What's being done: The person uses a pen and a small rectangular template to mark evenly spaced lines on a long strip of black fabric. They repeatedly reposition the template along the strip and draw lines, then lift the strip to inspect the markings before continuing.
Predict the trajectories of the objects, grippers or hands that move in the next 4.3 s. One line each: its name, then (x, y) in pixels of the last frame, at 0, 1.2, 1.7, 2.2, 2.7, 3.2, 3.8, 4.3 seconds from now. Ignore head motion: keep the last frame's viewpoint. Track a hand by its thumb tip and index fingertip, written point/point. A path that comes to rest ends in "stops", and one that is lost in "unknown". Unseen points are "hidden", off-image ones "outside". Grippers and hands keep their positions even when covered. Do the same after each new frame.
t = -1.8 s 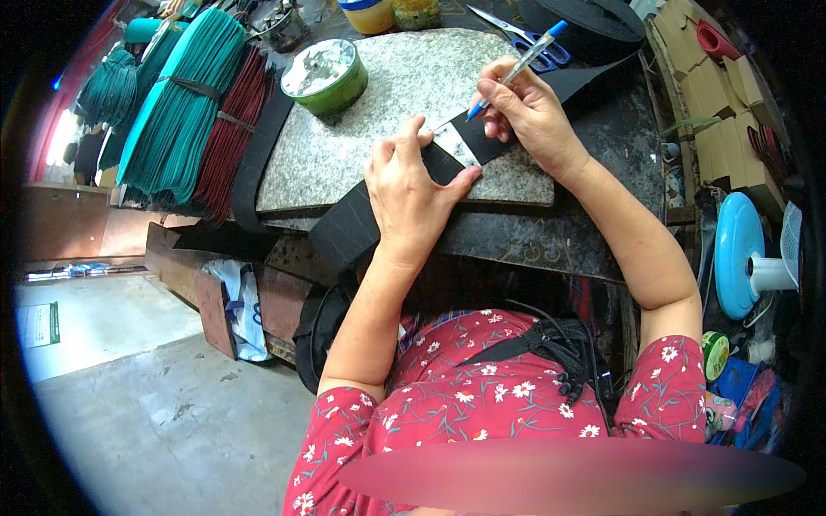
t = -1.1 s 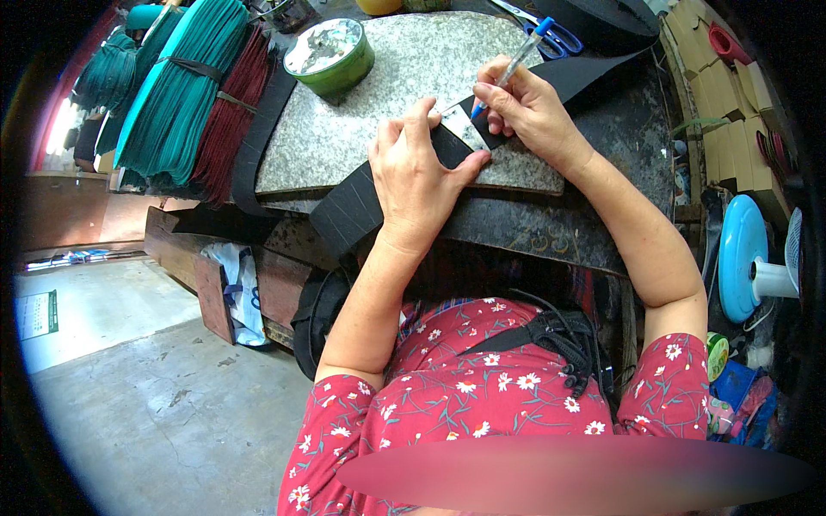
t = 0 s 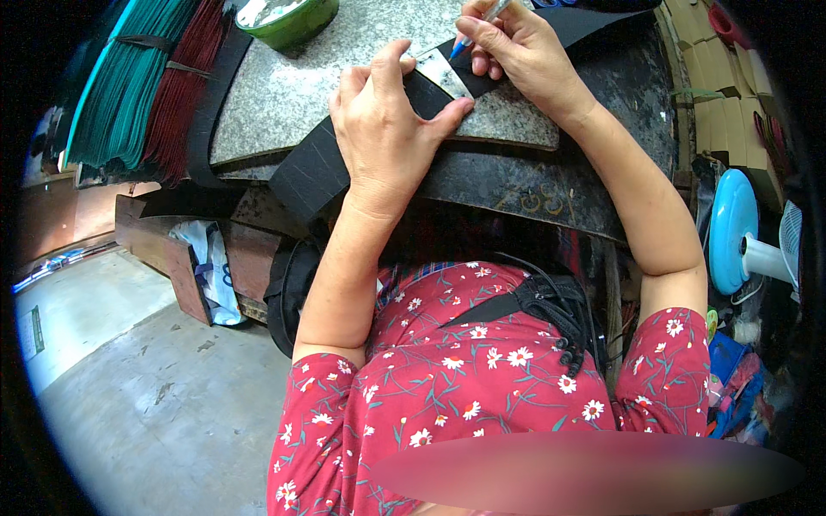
clear ballpoint pen with blue ends: (488, 17) (469, 24) (483, 15) (483, 16) (478, 16) (475, 11) (464, 13) (483, 24)
left hand: (458, 107)/(408, 41) (455, 109)/(389, 27) (459, 105)/(394, 29) (456, 106)/(408, 37) (457, 103)/(407, 34) (459, 105)/(435, 69) stops
right hand: (461, 26)/(456, 29) (458, 24)/(455, 26) (456, 26)/(447, 25) (445, 33)/(438, 34) (449, 28)/(440, 29) (435, 29)/(434, 30) (432, 35)/(435, 40) (452, 47)/(445, 49)

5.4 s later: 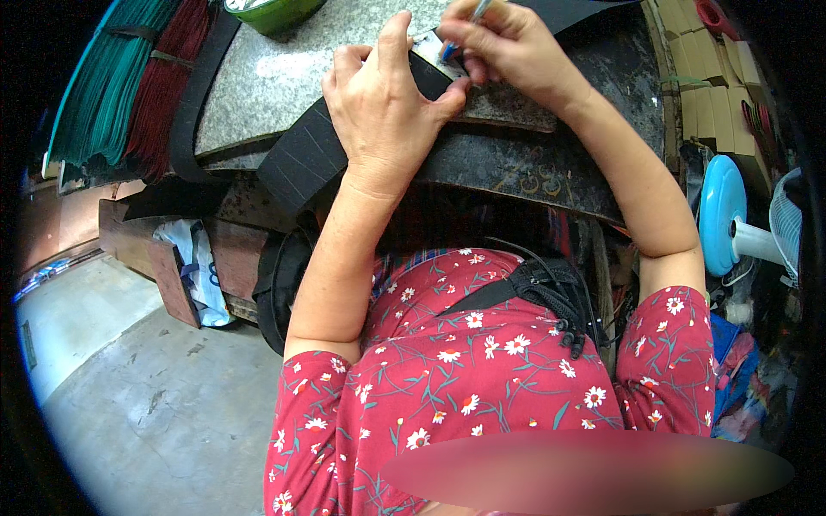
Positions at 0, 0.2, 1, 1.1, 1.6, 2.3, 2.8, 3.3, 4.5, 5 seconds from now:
clear ballpoint pen with blue ends: (478, 13) (478, 12) (441, 34) (455, 12) (457, 17) (460, 24) (455, 20) (454, 23) stops
small white template: (436, 55) (434, 54) (433, 54) (433, 55) (433, 55) (463, 30) (466, 41) (455, 48) stops
long black fabric strip: (429, 77) (428, 77) (425, 78) (425, 76) (418, 76) (422, 58) (429, 56) (437, 67) (439, 81) (438, 80)
left hand: (454, 84)/(409, 16) (452, 85)/(409, 18) (443, 88)/(394, 14) (446, 85)/(396, 13) (447, 83)/(394, 14) (420, 73)/(378, 7) (419, 73)/(400, 18) (422, 76)/(416, 48) (406, 92)/(444, 57) (405, 92)/(440, 55)
right hand: (441, 36)/(433, 41) (437, 42)/(429, 42) (417, 38)/(408, 28) (418, 36)/(404, 21) (479, 4)/(468, 5) (472, 41)/(456, 14) (475, 49)/(464, 19) (471, 56)/(455, 27) (472, 69)/(461, 23) (471, 62)/(461, 26)

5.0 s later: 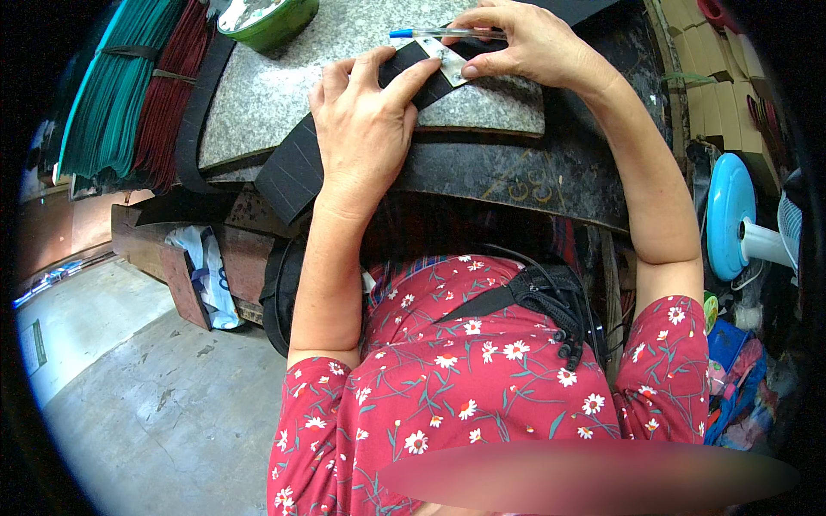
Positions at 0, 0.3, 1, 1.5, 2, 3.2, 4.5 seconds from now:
clear ballpoint pen with blue ends: (447, 34) (523, 28) outside (458, 7) (480, 14) (475, 16) (457, 13)
left hand: (400, 100)/(433, 62) (427, 89)/(435, 65) (453, 89)/(437, 59) (455, 88)/(441, 54) (457, 87)/(443, 53) (456, 86)/(424, 23) (455, 84)/(415, 23)
right hand: (465, 67)/(455, 31) outside/(473, 9) (425, 12)/(431, 18) (433, 17)/(432, 20) (451, 34)/(451, 37) (444, 35)/(439, 38) (421, 29)/(418, 30)

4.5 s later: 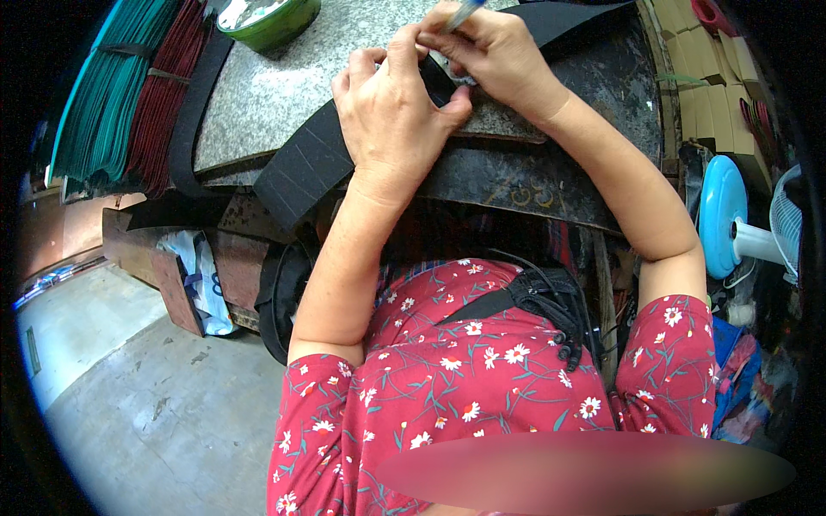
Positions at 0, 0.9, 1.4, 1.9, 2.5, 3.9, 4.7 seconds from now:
clear ballpoint pen with blue ends: (461, 17) (428, 28) (475, 41) (486, 33) (475, 42) (476, 41) (522, 16)
small white template: (452, 72) (442, 51) (462, 31) (472, 50) stops
long black fabric strip: (436, 83) (430, 76) (450, 65) (458, 72) (463, 82) stops
left hand: (456, 88)/(419, 26) (455, 89)/(403, 25) (447, 84)/(415, 31) (439, 86)/(440, 39) (475, 106)/(460, 61) (474, 104)/(459, 59) (475, 98)/(459, 63)
right hand: (424, 32)/(421, 33) (453, 54)/(455, 29) (488, 52)/(486, 23) (494, 64)/(472, 21) (497, 61)/(484, 32) (491, 73)/(475, 32) outside/(493, 4)

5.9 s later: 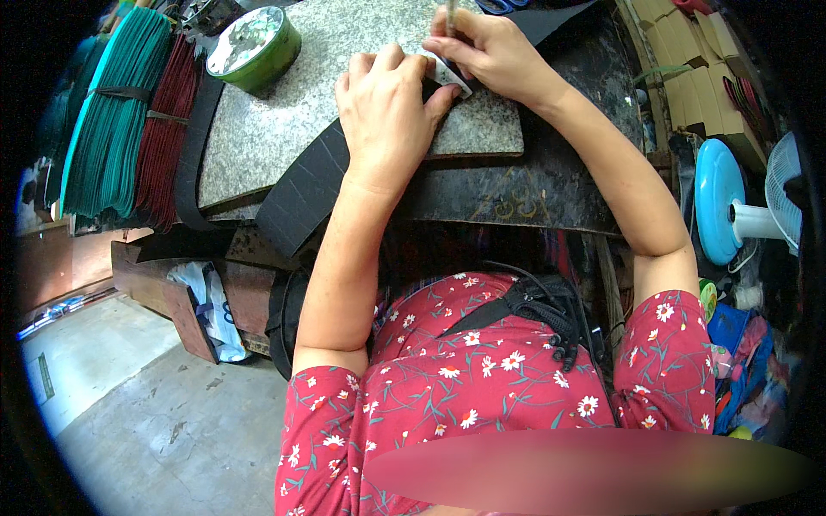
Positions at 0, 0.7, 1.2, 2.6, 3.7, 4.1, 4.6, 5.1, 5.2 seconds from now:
clear ballpoint pen with blue ends: (450, 21) (477, 36) (476, 31) (425, 39) (440, 42) (453, 44) (451, 46) (454, 38) (453, 38)
small white template: (448, 74) (451, 76) (449, 78) hidden (453, 46) (462, 64) stops
long black fabric strip: (430, 90) (432, 91) (437, 96) (428, 89) (435, 82) (452, 87) stops
left hand: (452, 91)/(427, 68) (454, 90)/(431, 70) (453, 98)/(428, 68) (440, 90)/(386, 22) (404, 81)/(398, 49) (434, 88)/(440, 58) (435, 91)/(444, 69) stops
right hand: (427, 42)/(429, 39) (450, 60)/(449, 63) (444, 53)/(440, 57) (406, 58)/(403, 52) (457, 53)/(457, 32) (474, 78)/(466, 41) (473, 84)/(460, 41) (477, 82)/(458, 51) (477, 82)/(457, 54)

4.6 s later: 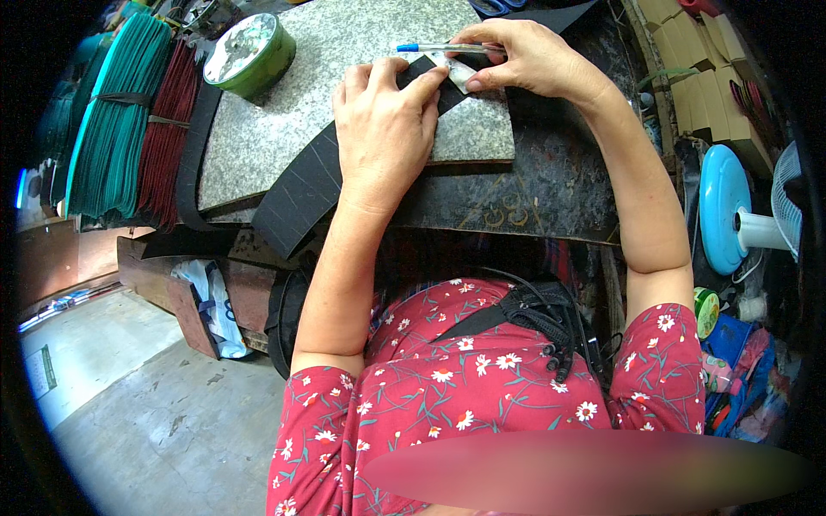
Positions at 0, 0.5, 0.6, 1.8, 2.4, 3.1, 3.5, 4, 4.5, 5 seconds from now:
clear ballpoint pen with blue ends: (449, 48) (451, 40) (450, 40) (467, 12) (457, 13) (496, 27) (452, 14) (516, 29) (493, 31) (491, 24)
left hand: (431, 95)/(440, 72) (432, 95)/(441, 72) (432, 95)/(441, 73) (466, 93)/(441, 70) (466, 91)/(441, 66) (464, 89)/(440, 58) (464, 91)/(441, 62) (466, 92)/(444, 63) (467, 94)/(429, 36) (467, 91)/(422, 29)
right hand: (472, 87)/(459, 42) (475, 84)/(456, 53) (474, 85)/(455, 56) (440, 29)/(446, 29) (431, 33)/(435, 34) (466, 37)/(466, 40) (428, 35)/(428, 37) (483, 40)/(482, 45) (467, 62)/(459, 58) (456, 41)/(455, 48)

